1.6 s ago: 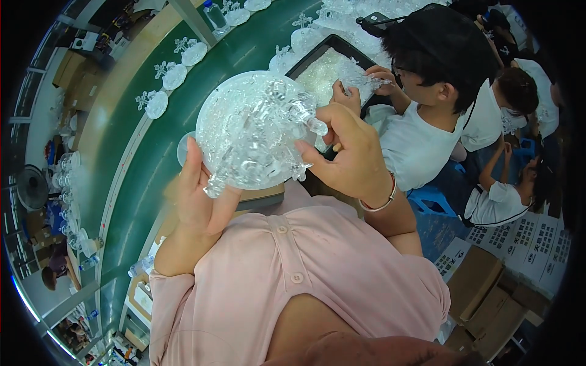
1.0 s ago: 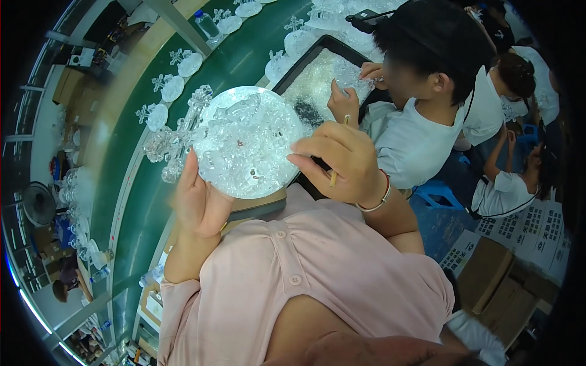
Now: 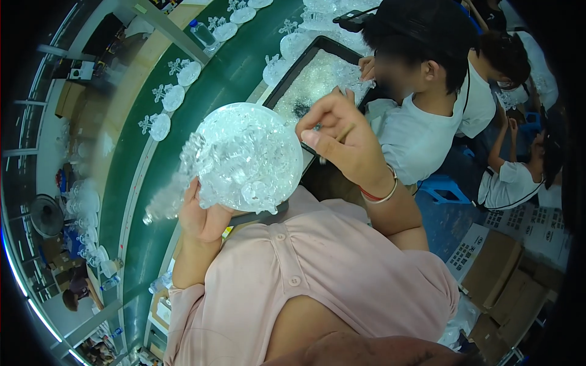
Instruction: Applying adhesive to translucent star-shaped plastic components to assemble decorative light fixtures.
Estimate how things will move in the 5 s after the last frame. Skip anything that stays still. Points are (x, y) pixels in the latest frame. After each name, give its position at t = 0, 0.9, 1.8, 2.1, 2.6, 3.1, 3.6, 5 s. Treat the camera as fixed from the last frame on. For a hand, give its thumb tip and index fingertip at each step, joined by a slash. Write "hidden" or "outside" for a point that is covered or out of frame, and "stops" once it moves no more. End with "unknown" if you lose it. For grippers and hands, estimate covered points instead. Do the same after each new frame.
clear snowflake ornament with round glittery base: (244, 157) (251, 155) (247, 149) (248, 149) (240, 148) (199, 132) (207, 139) (413, 220)
thin wooden glue stick: (337, 144) (314, 143) (310, 150) (310, 150) (359, 206) (378, 231) (388, 244) hidden
left hand: (191, 173)/(216, 146) (194, 164)/(220, 141) (194, 161)/(219, 138) (195, 161)/(220, 138) (192, 158)/(215, 138) (166, 152)/(180, 132) (194, 137)/(204, 113) (391, 228)/(407, 208)
right hand: (311, 140)/(307, 120) (289, 155)/(274, 140) (286, 159)/(272, 132) (286, 157)/(273, 132) (275, 158)/(267, 132) (327, 156)/(328, 151) (373, 230)/(373, 227) (455, 222)/(440, 212)

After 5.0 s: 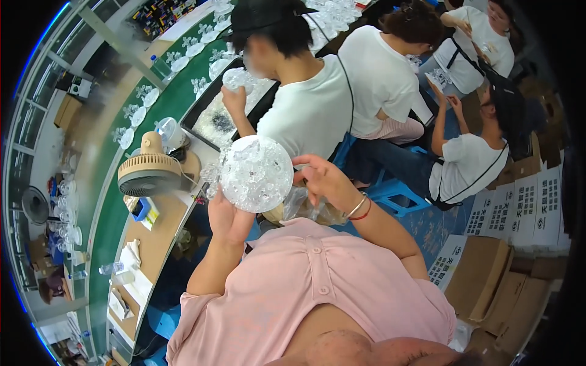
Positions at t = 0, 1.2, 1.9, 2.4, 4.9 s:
clear snowflake ornament with round glittery base: (254, 174) (192, 138) (157, 119) (156, 119) (167, 98)
thin wooden glue stick: hidden (225, 137) (184, 124) (187, 115) (198, 116)
left hand: (222, 177)/(240, 159) (162, 150)/(179, 133) (133, 137)/(147, 118) (133, 132)/(146, 115) unknown
right hand: (305, 171)/(293, 167) (211, 125)/(209, 125) (178, 109)/(180, 114) (173, 112)/(175, 114) (185, 99)/(184, 110)

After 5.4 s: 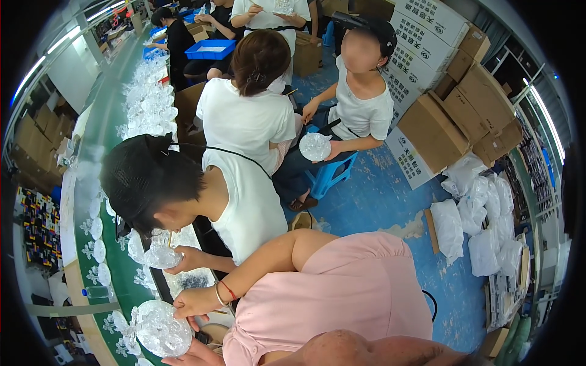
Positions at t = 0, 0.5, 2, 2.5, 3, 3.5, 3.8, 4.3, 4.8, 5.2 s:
clear snowflake ornament with round glittery base: (162, 328) (163, 339) (166, 333) (168, 331) (168, 331) (168, 331) (168, 331) (172, 336) (175, 340) (177, 341)
right hand: (175, 315)/(185, 320) (178, 320)/(185, 323) (182, 324)/(176, 316) (181, 321)/(179, 315) (181, 321)/(180, 315) (183, 323)/(178, 315) (183, 323)/(178, 315) (189, 328)/(179, 321) (195, 334)/(182, 328) (194, 340)/(191, 330)

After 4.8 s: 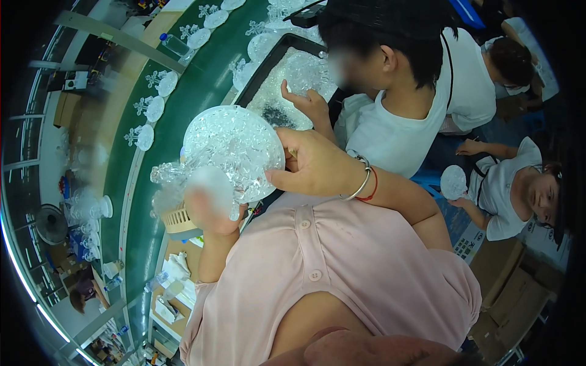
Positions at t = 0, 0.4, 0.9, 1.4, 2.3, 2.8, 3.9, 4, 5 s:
clear snowflake ornament with round glittery base: (232, 155) (233, 158) (226, 151) (225, 146) (238, 142) (248, 142) (245, 134) (247, 134) (236, 131)
thin wooden glue stick: (292, 159) (291, 161) (296, 166) (300, 171) (299, 169) (302, 169) (293, 169) (293, 169) (302, 149)
left hand: (185, 172)/(208, 144) (196, 164)/(219, 142) (181, 175)/(203, 140) (184, 192)/(204, 148) (204, 179)/(224, 141) (211, 175)/(235, 141) (210, 156)/(230, 130) (210, 155)/(231, 129) (202, 153)/(221, 126)
right hand: (270, 176)/(260, 154) (267, 183)/(270, 167) (281, 134)/(283, 143) (267, 150)/(267, 126) (269, 140)/(268, 146) (274, 141)/(269, 144) (261, 136)/(255, 127) (261, 137)/(255, 128) (263, 133)/(252, 133)

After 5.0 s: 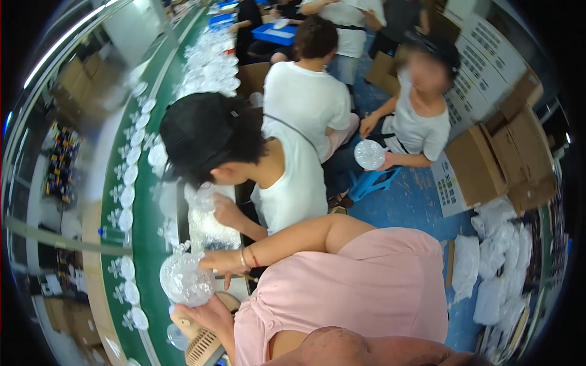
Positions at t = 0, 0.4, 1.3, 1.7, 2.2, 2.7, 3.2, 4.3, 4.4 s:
clear snowflake ornament with round glittery base: (188, 278) (175, 282) (192, 284) (197, 285) stops
left hand: (175, 304)/(177, 281) (170, 315)/(165, 287) (175, 312)/(179, 279) unknown
right hand: (204, 268)/(200, 272) (211, 244)/(213, 250) (202, 271)/(191, 252) (203, 269)/(193, 256) (207, 272)/(194, 255) (208, 270)/(195, 252) (204, 269)/(200, 260) (212, 271)/(190, 256) (211, 268)/(192, 253)

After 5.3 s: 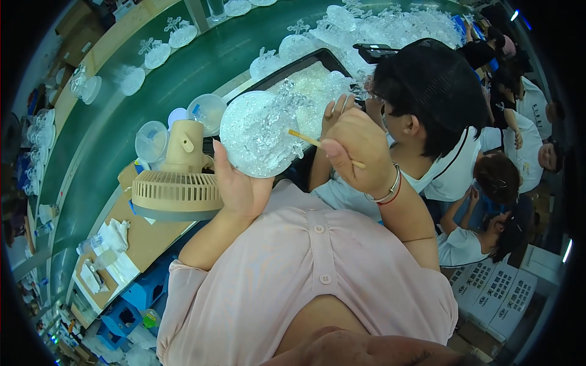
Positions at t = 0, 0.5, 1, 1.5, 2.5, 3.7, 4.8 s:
clear snowflake ornament with round glittery base: (261, 134) (257, 132) (253, 130) (247, 133) (248, 136) (258, 148) (252, 158)
thin wooden glue stick: (326, 148) (324, 141) (328, 143) (345, 150) (362, 139) (320, 128) (349, 205)
right hand: (322, 144)/(328, 143) (320, 140)/(329, 141) (322, 139)/(331, 138) (340, 149)/(346, 149) (373, 130)/(365, 139) (306, 140)/(299, 127) (355, 214)/(354, 206)

